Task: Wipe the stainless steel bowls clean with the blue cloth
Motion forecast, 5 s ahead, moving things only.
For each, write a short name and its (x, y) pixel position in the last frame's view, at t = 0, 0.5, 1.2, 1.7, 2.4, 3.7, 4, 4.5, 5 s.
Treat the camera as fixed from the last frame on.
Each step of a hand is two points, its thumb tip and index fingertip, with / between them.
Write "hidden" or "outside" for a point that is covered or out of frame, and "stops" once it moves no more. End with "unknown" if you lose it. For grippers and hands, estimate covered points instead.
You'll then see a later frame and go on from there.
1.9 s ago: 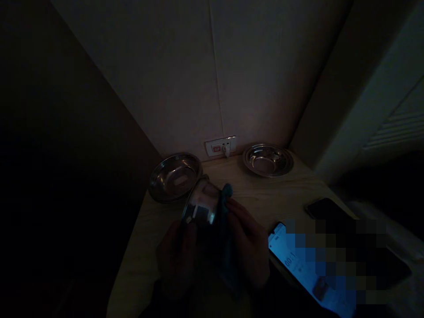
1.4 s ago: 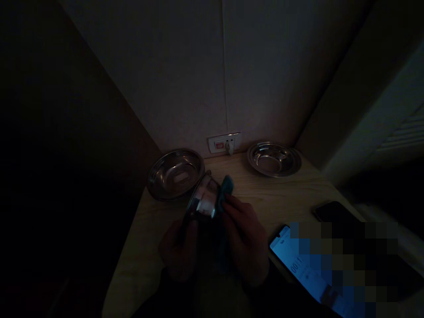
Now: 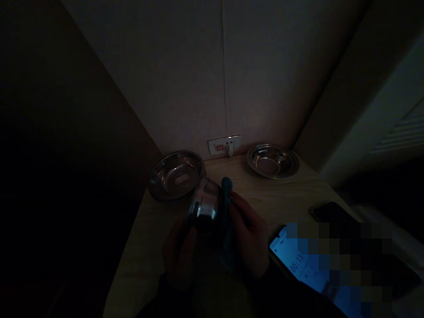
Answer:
blue cloth: (227, 221) (218, 208) (220, 199) (219, 200) (213, 203) (222, 222) (224, 221) (212, 205) (213, 211)
left hand: (192, 225)/(195, 220) (196, 223)/(199, 224) (201, 224)/(206, 230) (198, 227)/(205, 228) (201, 227)/(208, 232) (196, 226)/(202, 225) (195, 228)/(200, 223) (194, 227)/(203, 231) (194, 225)/(202, 226)
right hand: (231, 206)/(225, 195) (220, 223)/(211, 212) (220, 222)/(209, 210) (218, 225)/(208, 215) (211, 221)/(201, 214) (220, 190)/(214, 186) (224, 194)/(217, 189) (209, 228)/(199, 220) (206, 226)/(196, 219)

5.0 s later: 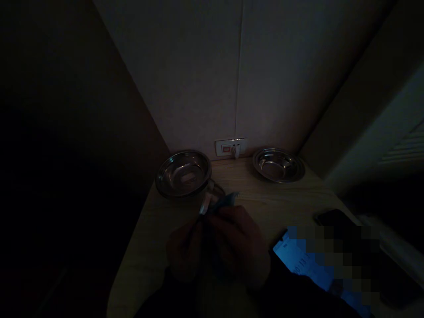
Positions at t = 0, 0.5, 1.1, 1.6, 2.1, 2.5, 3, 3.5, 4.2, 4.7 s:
blue cloth: (221, 208) (218, 197) (219, 187) (221, 188) (235, 225) (229, 232) (226, 209) (226, 211) (229, 213) (227, 193)
left hand: (200, 221)/(207, 223) (203, 223)/(211, 228) (203, 225)/(213, 229) (206, 224)/(215, 227) (201, 225)/(210, 227) (198, 226)/(206, 223) (198, 224)/(203, 234) (199, 224)/(204, 229) (204, 227)/(211, 232) (208, 229)/(215, 237)
right hand: (214, 221)/(204, 215) (213, 215)/(202, 209) (212, 219)/(203, 211) (216, 217)/(206, 210) (235, 191)/(228, 189) (231, 224)/(226, 213) (223, 231)/(216, 219) (224, 221)/(214, 211) (226, 220)/(214, 211) (221, 217)/(210, 210)

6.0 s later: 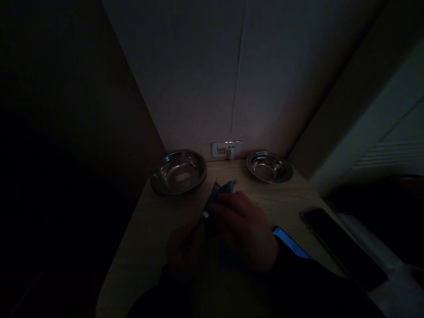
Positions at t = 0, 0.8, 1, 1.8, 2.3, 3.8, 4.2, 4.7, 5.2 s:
blue cloth: (222, 192) (237, 237) (236, 238) (224, 222) (221, 201) (227, 225) (229, 225) (214, 197) (208, 206)
left hand: (202, 226)/(208, 236) (195, 225)/(201, 228) (192, 222)/(196, 221) (198, 226)/(200, 228) (199, 226)/(203, 228) (203, 229)/(207, 228) (201, 232)/(208, 230) (202, 230)/(208, 234) (200, 229)/(203, 230)
right hand: (213, 217)/(204, 212) (243, 213)/(237, 204) (242, 219)/(239, 209) (217, 252)/(208, 238) (218, 227)/(206, 217) (228, 218)/(215, 209) (233, 227)/(226, 210) (219, 224)/(204, 214) (208, 240)/(192, 233)

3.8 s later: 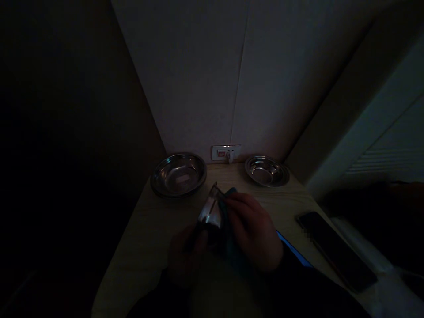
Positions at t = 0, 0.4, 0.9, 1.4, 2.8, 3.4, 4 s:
small stainless steel bowl: (212, 218) (212, 219) (209, 217) (207, 222) (201, 222) stops
blue cloth: (228, 225) (229, 225) (216, 198) (210, 207) (216, 208) (209, 209) (211, 210)
left hand: (203, 230)/(208, 229) (202, 232)/(208, 231) (203, 230)/(208, 235) (201, 230)/(204, 231) (191, 242)/(195, 231) (191, 240)/(194, 231) (191, 239)/(194, 227)
right hand: (229, 219)/(216, 210) (233, 228)/(226, 211) (220, 224)/(206, 214) (210, 239)/(194, 233) (217, 234)/(204, 222) (210, 239)/(197, 231) (209, 238)/(195, 231)

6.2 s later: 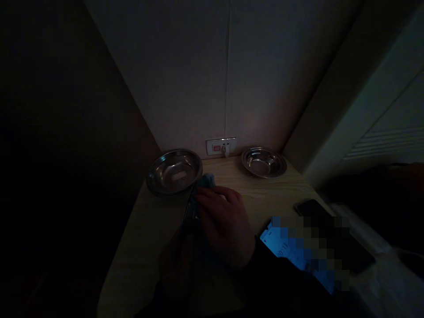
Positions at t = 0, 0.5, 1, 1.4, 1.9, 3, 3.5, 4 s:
small stainless steel bowl: (194, 212) (198, 220) (194, 220) (193, 223) (189, 224) (191, 226) (196, 226) (190, 224)
blue cloth: (205, 185) (205, 195) (215, 234) (211, 224) (206, 231) (203, 201) (206, 204) (200, 200)
left hand: (188, 235)/(191, 227) (189, 237)/(192, 233) (176, 245)/(175, 236) (178, 244)/(180, 241) (187, 243)/(190, 243) (192, 242)/(193, 248) (197, 242)/(198, 251) (192, 243)/(195, 252)
right hand: (197, 220)/(186, 210) (209, 208)/(198, 195) (218, 222)/(214, 207) (216, 234)/(208, 222) (210, 271)/(198, 253) (205, 226)/(192, 218) (209, 227)/(195, 220) (203, 227)/(191, 219)

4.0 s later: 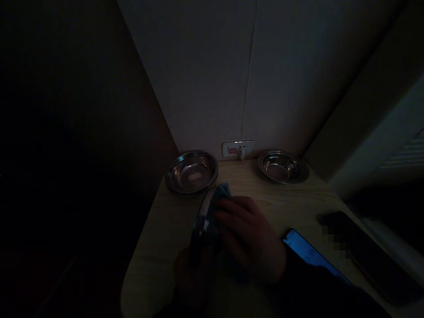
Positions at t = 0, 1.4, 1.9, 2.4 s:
small stainless steel bowl: (207, 224) (212, 226) (213, 223) (213, 219)
blue cloth: (219, 201) (219, 198) (245, 225) (263, 238)
right hand: (222, 228)/(211, 220) (220, 218)/(206, 211) (243, 187)/(235, 187) (271, 209)/(264, 201)

